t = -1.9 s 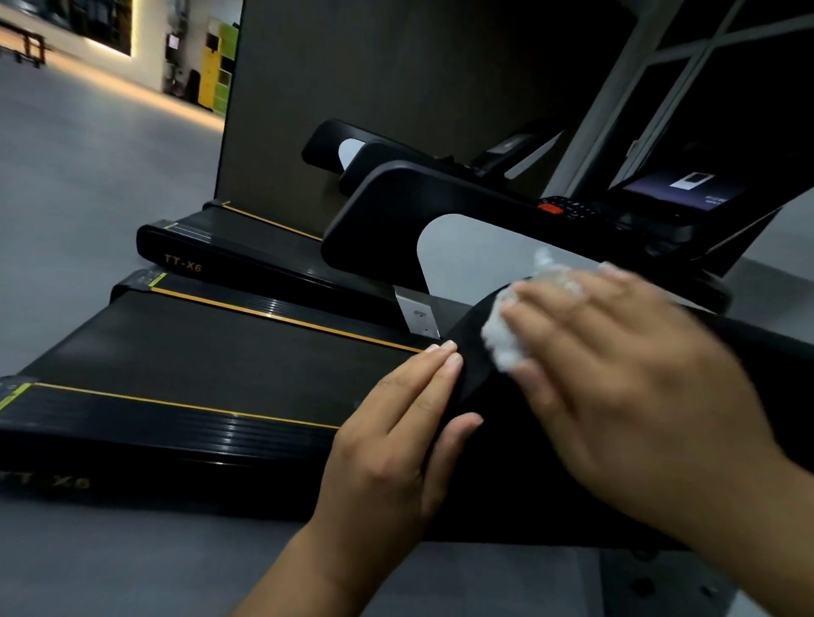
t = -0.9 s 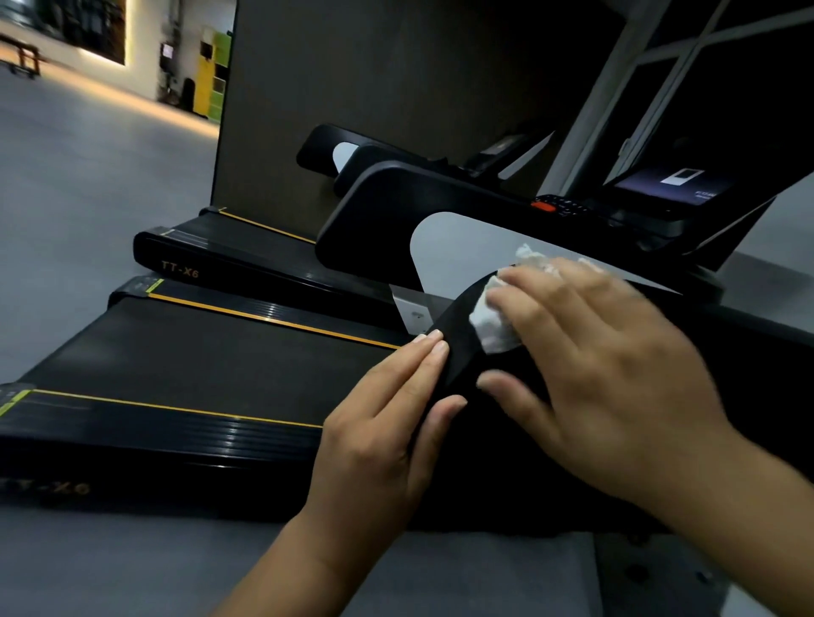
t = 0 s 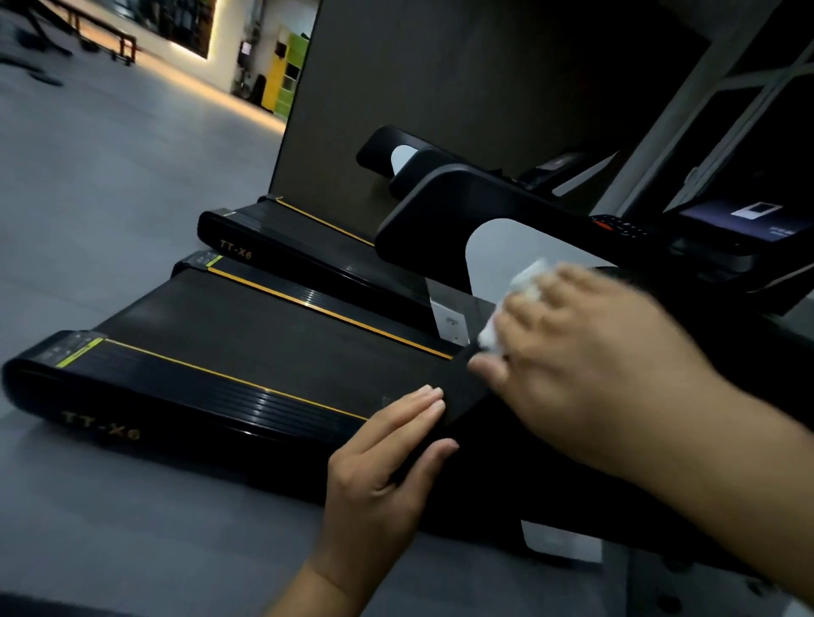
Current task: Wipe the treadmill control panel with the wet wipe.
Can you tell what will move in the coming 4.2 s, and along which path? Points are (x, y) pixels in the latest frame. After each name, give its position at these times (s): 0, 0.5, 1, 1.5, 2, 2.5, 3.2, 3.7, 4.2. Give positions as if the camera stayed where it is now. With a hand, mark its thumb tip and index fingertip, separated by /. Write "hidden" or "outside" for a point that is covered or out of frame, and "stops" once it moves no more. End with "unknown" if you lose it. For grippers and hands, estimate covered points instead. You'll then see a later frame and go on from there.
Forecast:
white wet wipe: (511, 300) (430, 385) (452, 374) (471, 363) (460, 358) (470, 351) (561, 284) (625, 295) (755, 330)
left hand: (440, 436)/(435, 405) (428, 448)/(418, 429) (429, 453)/(401, 440) (431, 453)/(419, 411) (425, 453)/(413, 419) (428, 455)/(420, 414) unknown
right hand: (468, 373)/(504, 349) (421, 428)/(459, 385) (431, 431)/(465, 367) (454, 409)/(488, 361) (437, 406)/(480, 350) (449, 410)/(496, 358) (575, 293)/(568, 326) (648, 371)/(637, 290) (798, 400)/(767, 326)

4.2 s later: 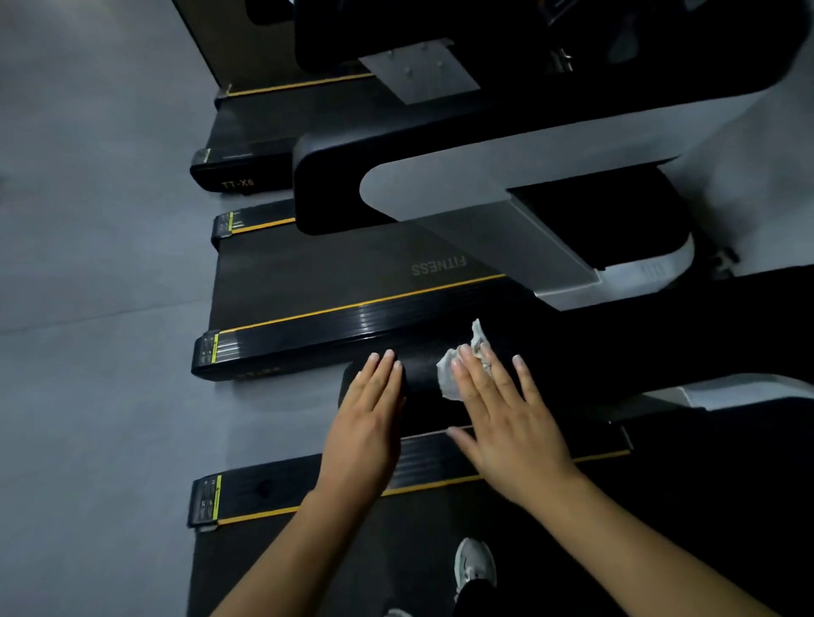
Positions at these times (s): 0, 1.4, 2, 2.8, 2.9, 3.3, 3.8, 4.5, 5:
white wet wipe: (460, 365) (559, 326) (616, 307) (650, 298) (706, 291) (683, 296) outside (741, 285) (786, 270)
left hand: (386, 414)/(395, 361) (457, 386)/(479, 341) (510, 376)/(528, 336) (634, 352)/(635, 316) (621, 350)/(632, 316) (591, 368)/(627, 321) (599, 358)/(639, 316) (695, 327)/(710, 294) (711, 320)/(723, 294)
right hand: (459, 423)/(472, 355) (526, 374)/(560, 320) (566, 351)/(597, 305) (639, 344)/(655, 292) (687, 331)/(707, 284) (649, 348)/(677, 291) (761, 305)/(803, 265) (706, 329)/(738, 278) (749, 302)/(773, 266)

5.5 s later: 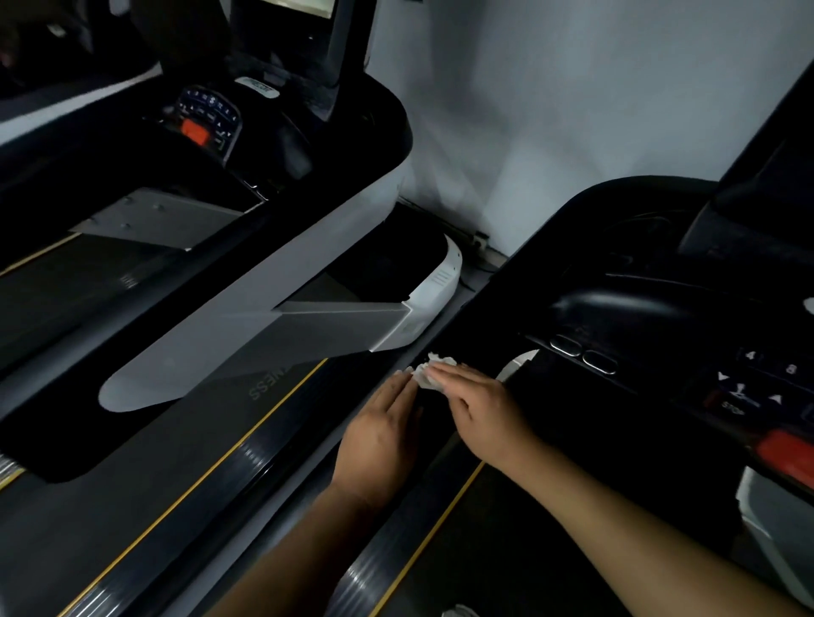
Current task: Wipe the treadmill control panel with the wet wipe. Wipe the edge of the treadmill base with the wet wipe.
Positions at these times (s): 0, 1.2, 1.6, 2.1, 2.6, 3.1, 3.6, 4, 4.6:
white wet wipe: (430, 371) hidden hidden hidden hidden hidden hidden hidden outside

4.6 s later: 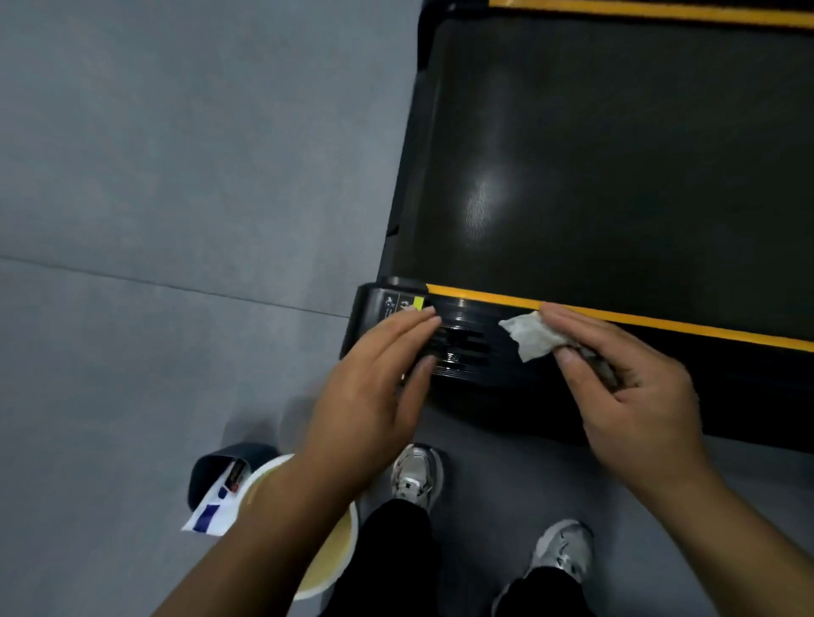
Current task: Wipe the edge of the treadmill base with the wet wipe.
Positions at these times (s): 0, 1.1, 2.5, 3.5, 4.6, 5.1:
white wet wipe: (533, 335) (456, 341) (452, 317) (430, 330) (427, 353) (443, 361)
left hand: (430, 358)/(433, 317) (422, 330)/(419, 302) (413, 328)/(416, 298) (414, 329)/(417, 299) (415, 334)/(423, 304) (420, 344)/(429, 313)
right hand: (561, 353)/(547, 315) (445, 382)/(465, 338) (433, 362)/(451, 306) (431, 396)/(434, 338) (427, 421)/(424, 366) (458, 426)/(462, 371)

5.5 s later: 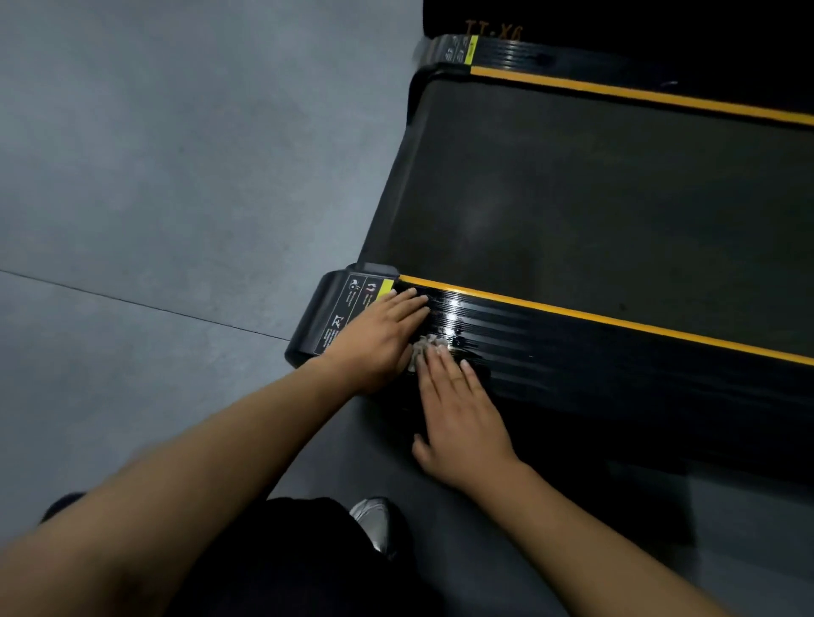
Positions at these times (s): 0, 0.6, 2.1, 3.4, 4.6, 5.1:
white wet wipe: (429, 349) (466, 340) (447, 287) (512, 325) (518, 364) (527, 368)
left hand: (415, 341)/(422, 308) (416, 337)/(424, 303) (417, 333)/(426, 298) (451, 345)/(456, 302) (459, 356)/(467, 316) (461, 353)/(470, 312)
right hand: (424, 437)/(435, 357) (436, 396)/(469, 342) (422, 327)/(448, 285) (481, 371)/(513, 325) (483, 427)/(512, 380) (501, 438)/(527, 387)

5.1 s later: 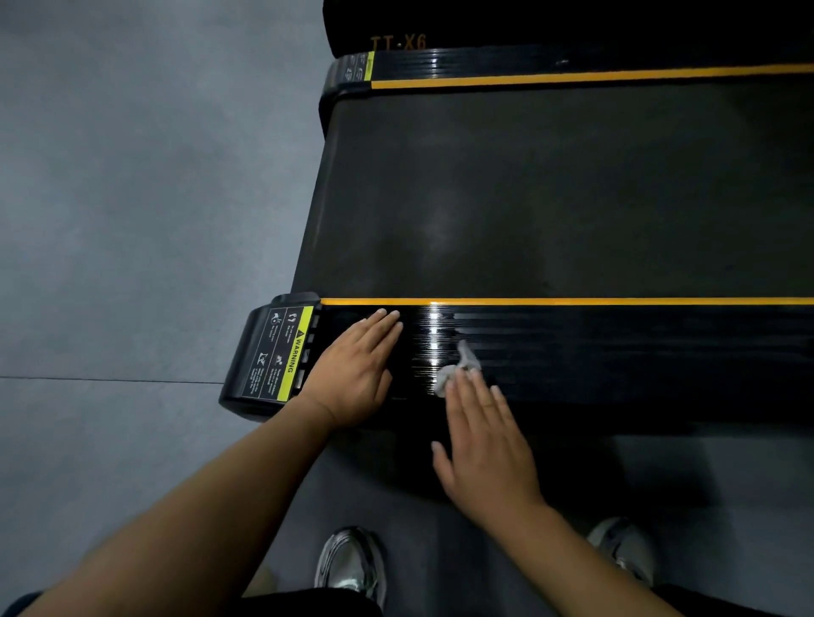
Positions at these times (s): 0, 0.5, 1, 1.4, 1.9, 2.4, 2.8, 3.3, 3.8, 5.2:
white wet wipe: (458, 368) (457, 365) (454, 343) (460, 332) (486, 326) (484, 310) (531, 303) (526, 303) (526, 310) (514, 368)
left hand: (389, 366)/(395, 323) (427, 356)/(422, 318) (431, 352)/(430, 314) (430, 352)/(430, 314) (431, 352)/(431, 313) (432, 351)/(431, 314) (432, 350)/(430, 312) (434, 352)/(431, 313) (491, 354)/(492, 314) (495, 354)/(489, 316)
right hand: (442, 445)/(463, 386) (444, 438)/(461, 381) (438, 429)/(458, 354) (454, 423)/(471, 350) (464, 402)/(491, 328) (475, 363)/(478, 314) (504, 345)/(522, 308) (496, 352)/(515, 306) (505, 363)/(516, 319) (486, 436)/(507, 385)

